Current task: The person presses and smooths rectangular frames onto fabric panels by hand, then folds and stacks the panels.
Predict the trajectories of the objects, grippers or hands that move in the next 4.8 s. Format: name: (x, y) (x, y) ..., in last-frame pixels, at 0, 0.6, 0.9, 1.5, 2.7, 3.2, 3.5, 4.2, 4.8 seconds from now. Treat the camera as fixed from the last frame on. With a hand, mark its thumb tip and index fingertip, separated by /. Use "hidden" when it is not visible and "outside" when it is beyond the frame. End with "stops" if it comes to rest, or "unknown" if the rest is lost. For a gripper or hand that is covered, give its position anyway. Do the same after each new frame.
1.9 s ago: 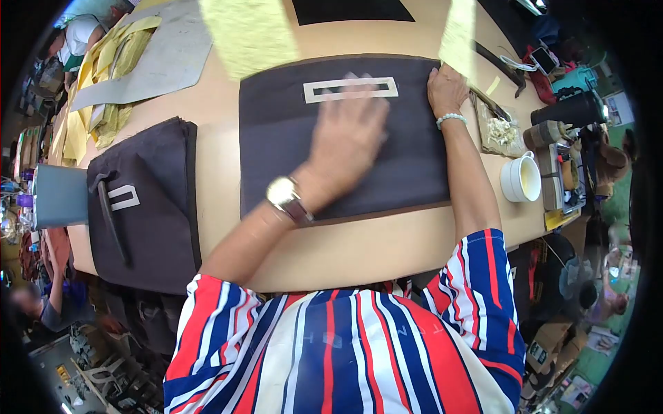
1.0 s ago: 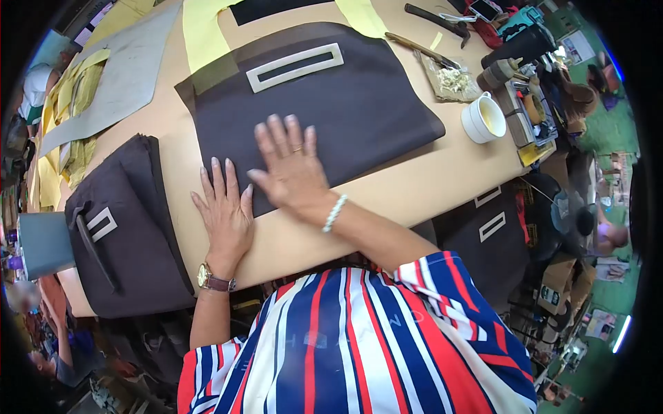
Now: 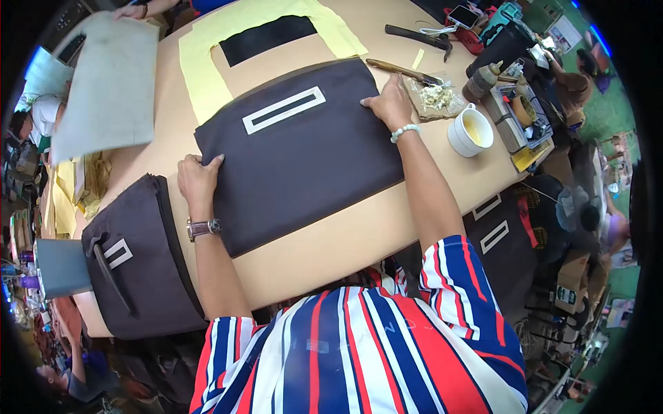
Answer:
dark brown fabric panel with rectangular frame: (300, 153) (296, 147) (299, 148) (520, 198) (499, 256) (493, 256) (500, 271) stops
left hand: (220, 159)/(194, 159) (202, 150)/(174, 133) (203, 153)/(202, 137) (407, 198)/(435, 173) (458, 286)/(463, 286) (449, 287)/(454, 281) (446, 299)/(449, 289) (161, 240)/(150, 234) (129, 274)/(117, 275)
right hand: (365, 101)/(398, 72) (362, 74)/(393, 54) (363, 74)/(387, 51) (544, 221)/(563, 213) (528, 242)/(538, 228) (524, 239)/(537, 233) (534, 246)/(547, 252) (298, 174)/(289, 137) (138, 260)/(138, 200)

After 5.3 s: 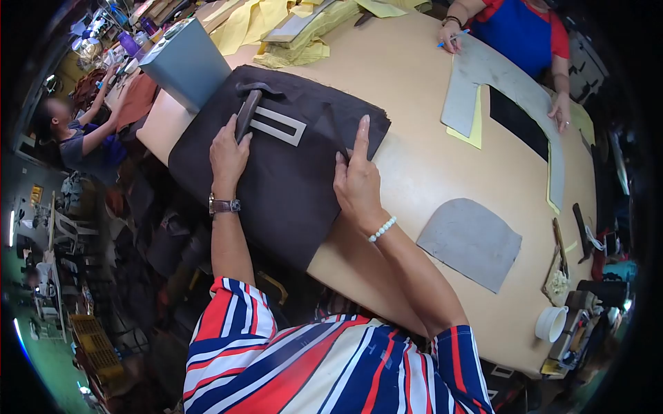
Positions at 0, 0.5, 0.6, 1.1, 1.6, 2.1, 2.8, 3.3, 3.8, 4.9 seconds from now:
dark brown fabric panel with rectangular frame: (282, 171) (323, 206) (345, 219) (381, 242) (435, 287) (441, 297) (464, 275) (451, 281) (449, 290) (478, 285)
dark claw hammer: (245, 116) (224, 108) (231, 111) (257, 126) stops
left hand: (248, 133)/(232, 115) (228, 127)/(210, 110) (233, 132)/(216, 114) (315, 107)/(298, 90) (419, 240)/(414, 205) (390, 238)/(403, 203) (444, 169)/(445, 142) (410, 205)/(417, 166) (453, 238)/(476, 228) (442, 248)/(459, 219)
right hand: (340, 161)/(371, 117) (441, 203)/(459, 182) (470, 224)/(491, 207) (518, 270)/(536, 263) (529, 294)/(548, 290) (529, 269)/(552, 266) (550, 293)/(571, 294) (527, 296)/(553, 291) (522, 294)/(552, 291) (543, 320)/(550, 328)

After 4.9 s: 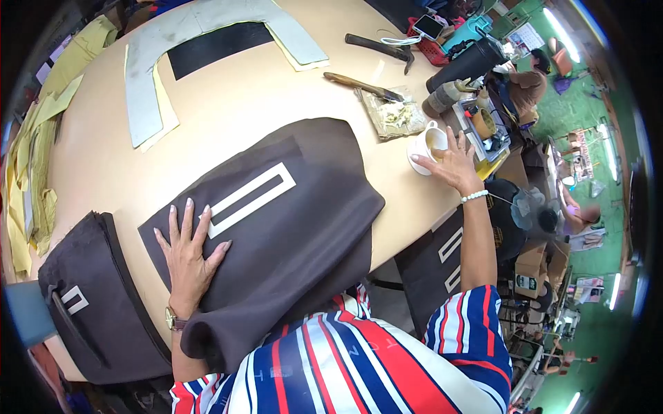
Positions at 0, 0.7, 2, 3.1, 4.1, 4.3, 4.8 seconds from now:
dark brown fabric panel with rectangular frame: (280, 238) (268, 245) (255, 252) (246, 264) (255, 261) (254, 259) (260, 259)
left hand: (223, 244)/(206, 209) (225, 245)/(205, 209) (227, 249)/(200, 211) (227, 330)/(178, 294) (220, 331)/(194, 336) (221, 331)/(196, 336) (219, 333)/(202, 337)
right hand: (414, 162)/(435, 153) (428, 170)/(404, 158) (304, 188)/(280, 159) (233, 232)/(211, 203) (257, 221)/(220, 221) (254, 230)/(224, 215) (272, 225)/(245, 229)

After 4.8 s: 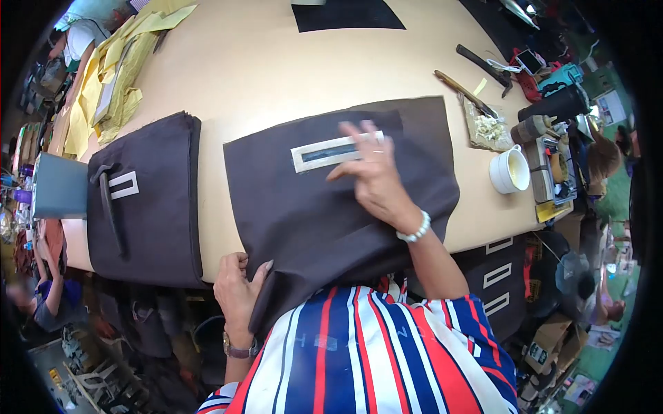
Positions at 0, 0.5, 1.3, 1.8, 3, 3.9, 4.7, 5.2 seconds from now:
dark brown fabric panel with rectangular frame: (337, 207) (343, 204) (325, 141) outside (349, 157) (343, 141) (338, 142) (355, 138)
left hand: (265, 263)/(246, 260) (254, 252)/(245, 243) (186, 41)/(197, 28) (150, 50)/(161, 15) (259, 99)/(262, 92) (258, 82)/(258, 80) (366, 186)/(364, 147) (272, 193)/(261, 162)
right hand: (364, 177)/(338, 171) (439, 206)/(474, 188) (427, 25)/(426, 24) outside (436, 87)/(464, 71) (422, 70)/(446, 52) (419, 67)/(438, 50) (262, 185)/(273, 138)

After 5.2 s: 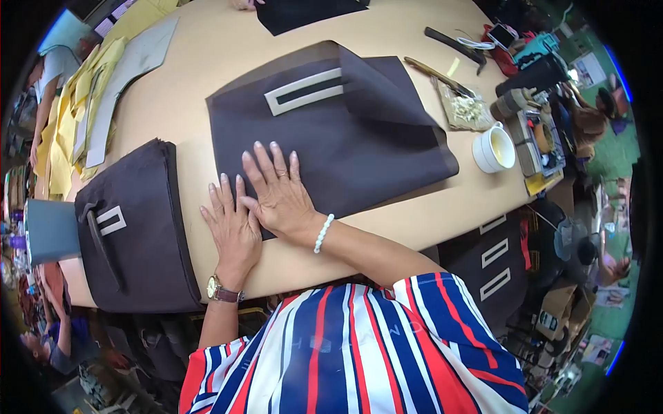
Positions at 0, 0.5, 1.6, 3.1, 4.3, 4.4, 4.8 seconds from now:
dark brown fabric panel with rectangular frame: (329, 140) (333, 144) (331, 143) (321, 142) (492, 306) (490, 286) (466, 264)
left hand: (254, 207)/(239, 179) (254, 206)/(239, 180) (312, 127)/(298, 97) (218, 108)/(202, 92) (473, 292)/(488, 285) (466, 275)/(475, 263) (443, 240)/(445, 234)
right hand: (243, 201)/(247, 154) (435, 141)/(446, 110) (308, 114)/(347, 73) (409, 74)/(443, 65) (544, 286)/(554, 278) (539, 258)/(550, 253) (522, 208)/(531, 204)

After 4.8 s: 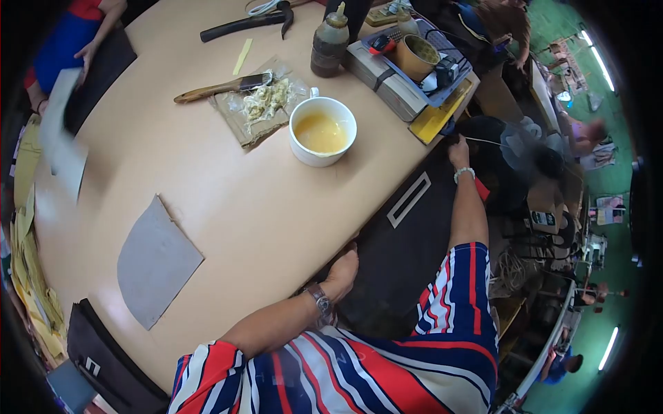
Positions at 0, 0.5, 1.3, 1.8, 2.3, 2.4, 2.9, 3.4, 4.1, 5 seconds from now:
dark brown fabric panel with rectangular frame: (399, 248) (400, 236) (375, 291) stops
dark brown fabric panel with rectangular frame: (107, 362) (107, 362) (107, 362) (107, 362) (107, 362) (107, 362) (107, 362) (115, 370) (119, 375) (134, 349)
left hand: (351, 246)/(352, 235) (365, 258)/(362, 267) (169, 340)/(164, 312) (106, 389)/(97, 386) (101, 355)/(95, 356) (107, 350)/(101, 351) (107, 351)/(105, 353) (103, 360)/(102, 357) (101, 384)/(94, 386) (99, 384)/(91, 386)
right hand: (447, 143)/(458, 132) (446, 145)/(466, 147) (192, 258)/(167, 173) (132, 291)/(112, 231) (129, 307)/(96, 288) (128, 310)/(95, 293) (131, 321)/(100, 307) (110, 350)/(81, 338) (100, 370)/(70, 351) (120, 299)/(109, 252)

